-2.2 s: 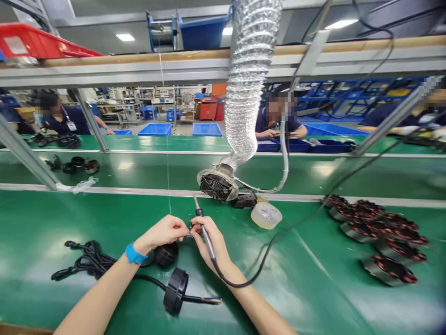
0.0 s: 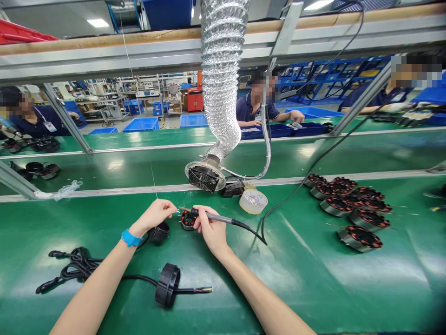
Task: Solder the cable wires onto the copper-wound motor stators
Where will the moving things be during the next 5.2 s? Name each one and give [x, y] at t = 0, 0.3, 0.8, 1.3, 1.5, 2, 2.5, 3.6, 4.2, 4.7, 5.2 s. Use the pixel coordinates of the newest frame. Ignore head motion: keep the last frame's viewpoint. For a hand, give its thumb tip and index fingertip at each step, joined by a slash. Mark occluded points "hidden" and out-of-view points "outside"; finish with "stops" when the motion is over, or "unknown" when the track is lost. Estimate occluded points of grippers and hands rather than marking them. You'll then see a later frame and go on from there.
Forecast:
soldering iron: [210, 217] [210, 216] [200, 217] [188, 212] [186, 214] [186, 217] [188, 215] [209, 213] [207, 213] [212, 209] [201, 215]
left hand: [179, 209]/[175, 216] [178, 208]/[175, 216] [176, 210]/[176, 216] [174, 213]/[175, 218] [175, 215]/[175, 218] [174, 216]/[173, 220] [175, 215]/[174, 219] stops
right hand: [200, 207]/[193, 208] [200, 207]/[193, 209] [190, 208]/[185, 200] [180, 210]/[174, 198] [180, 210]/[172, 199] [181, 210]/[173, 201] [180, 211]/[176, 201] [200, 206]/[192, 210] [197, 206]/[190, 211] [203, 202]/[194, 207] [191, 206]/[186, 202]

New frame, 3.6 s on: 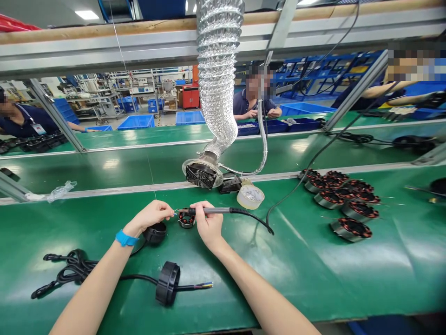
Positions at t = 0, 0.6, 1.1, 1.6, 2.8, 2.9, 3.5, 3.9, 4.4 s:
soldering iron: [208, 210] [205, 210] [210, 206] [200, 213] [184, 219] [186, 220] [191, 218] [193, 217] [199, 222]
black cable with round cap: [155, 233] [155, 233] [155, 233] [155, 232] [153, 238] [154, 240] [157, 240] [157, 242] [157, 246]
right hand: [199, 203]/[191, 208] [195, 204]/[188, 209] [201, 200]/[192, 205] [189, 204]/[184, 200] [179, 215]/[172, 203] [179, 215]/[172, 203] [184, 219]/[177, 201] [185, 217]/[181, 201] [186, 223]/[187, 202]

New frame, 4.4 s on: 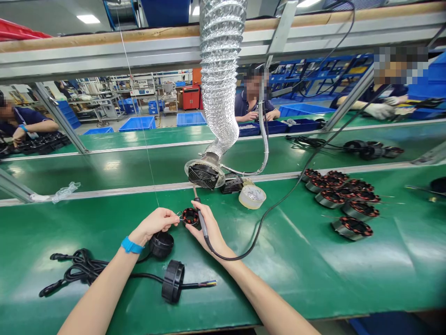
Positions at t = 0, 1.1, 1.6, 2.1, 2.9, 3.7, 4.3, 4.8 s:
soldering iron: [202, 221] [211, 228] [213, 219] [210, 226] [213, 221] [195, 221] stops
right hand: [189, 222]/[191, 202] [200, 220]/[193, 224] [204, 211]/[197, 217] [200, 216]/[193, 220] [204, 212]/[197, 215] [185, 223]/[187, 200] [186, 222]/[185, 203] [185, 222]/[184, 204]

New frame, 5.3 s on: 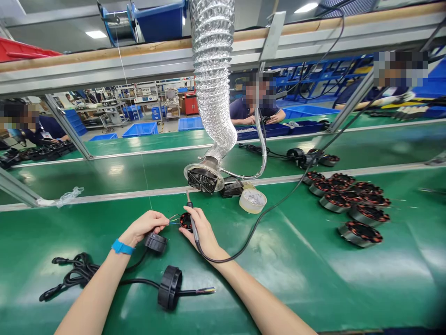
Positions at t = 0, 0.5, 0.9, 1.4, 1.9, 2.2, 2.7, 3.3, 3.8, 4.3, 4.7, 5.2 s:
soldering iron: [194, 228] [195, 229] [195, 227] [192, 226] [193, 225] [203, 227] [388, 243] [364, 245] [268, 250] [190, 231] [193, 226] [195, 228]
copper-wound motor stator: [187, 222] [186, 222] [187, 222] [186, 221] [184, 222] [182, 221] [169, 210] stops
copper-wound motor stator: [360, 234] [360, 234] [360, 234] [360, 234] [360, 234] [360, 234] [363, 234] [346, 235] [253, 238] [183, 228] stops
black cable with round cap: [155, 243] [158, 243] [156, 243] [158, 242] [159, 239] [154, 238] [152, 220] [145, 222] [137, 210] stops
thin solder wire: [145, 175] [148, 174] [146, 173] [147, 173] [149, 171] [156, 200] [150, 187] [115, 211] [115, 211] [153, 176] [148, 177] [146, 178]
left hand: [173, 220]/[168, 226] [177, 219]/[172, 224] [170, 219]/[167, 227] [177, 214]/[176, 223] [176, 212]/[174, 220] [173, 215]/[169, 223] [164, 201]/[162, 205] [134, 229]/[130, 233] [120, 232]/[119, 236] [174, 214]/[173, 227] [170, 225]/[169, 232] [175, 228]/[170, 236]
right hand: [183, 228]/[184, 207] [183, 228]/[183, 208] [183, 228]/[184, 208] [183, 228]/[183, 209] [181, 231]/[184, 207] [190, 223]/[192, 204] [386, 249]/[355, 225] [356, 244]/[340, 229] [259, 245]/[248, 234] [186, 234]/[176, 221] [182, 232]/[178, 216] [182, 234]/[181, 219]

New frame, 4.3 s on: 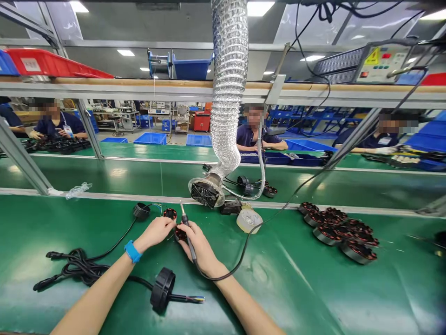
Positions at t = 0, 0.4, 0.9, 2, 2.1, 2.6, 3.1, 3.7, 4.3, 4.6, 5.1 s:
soldering iron: [189, 237] [192, 233] [193, 236] [196, 235] [195, 237] [197, 232] [202, 230] [198, 227] [201, 233] stops
copper-wound motor stator: [182, 234] [182, 231] [183, 233] [184, 232] [184, 232] [187, 230] stops
black cable with round cap: [162, 289] [162, 289] [162, 289] [162, 289] [162, 289] [162, 289] [157, 293] [162, 257] [166, 266] [166, 265] [168, 263]
thin solder wire: [162, 181] [157, 182] [156, 182] [160, 184] [159, 186] [164, 182] [172, 176] [160, 181] [166, 184] [161, 183] [157, 184]
left hand: [176, 219]/[172, 232] [171, 229]/[168, 236] [176, 233]/[169, 240] [178, 243]/[175, 248] [179, 240]/[176, 246] [181, 221]/[173, 237] [193, 301]/[190, 298] [183, 236]/[179, 241] [184, 235]/[187, 238] [186, 236]/[186, 244] [187, 233]/[183, 236]
right hand: [185, 240]/[177, 226] [181, 237]/[180, 222] [181, 240]/[182, 224] [181, 240]/[184, 224] [181, 240]/[184, 224] [183, 237]/[187, 221] [187, 235]/[192, 221] [185, 229]/[187, 217] [187, 231]/[191, 222] stops

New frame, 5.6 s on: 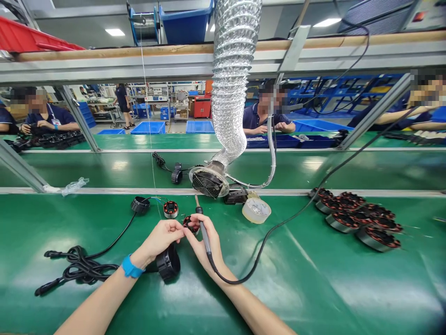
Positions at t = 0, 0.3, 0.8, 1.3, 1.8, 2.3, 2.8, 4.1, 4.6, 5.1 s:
soldering iron: [203, 230] [198, 235] [199, 236] [202, 235] [201, 232] [216, 222] [211, 225] [202, 222] [191, 220] [194, 219]
black cable with round cap: [168, 263] [169, 275] [168, 271] [168, 266] [167, 261] [165, 242] stops
thin solder wire: [153, 177] [157, 177] [165, 177] [160, 178] [160, 176] stops
left hand: [188, 234]/[185, 237] [187, 249]/[185, 251] [188, 239]/[185, 246] [190, 234]/[187, 242] [186, 231]/[185, 237] [181, 216]/[178, 222] stops
right hand: [186, 228]/[191, 218] [186, 233]/[183, 223] [190, 231]/[185, 224] [192, 228]/[188, 222] [191, 226]/[189, 220] [206, 214]/[201, 208] [201, 218]/[193, 217] [193, 215]/[188, 204] [185, 217]/[177, 203] [187, 217]/[181, 203]

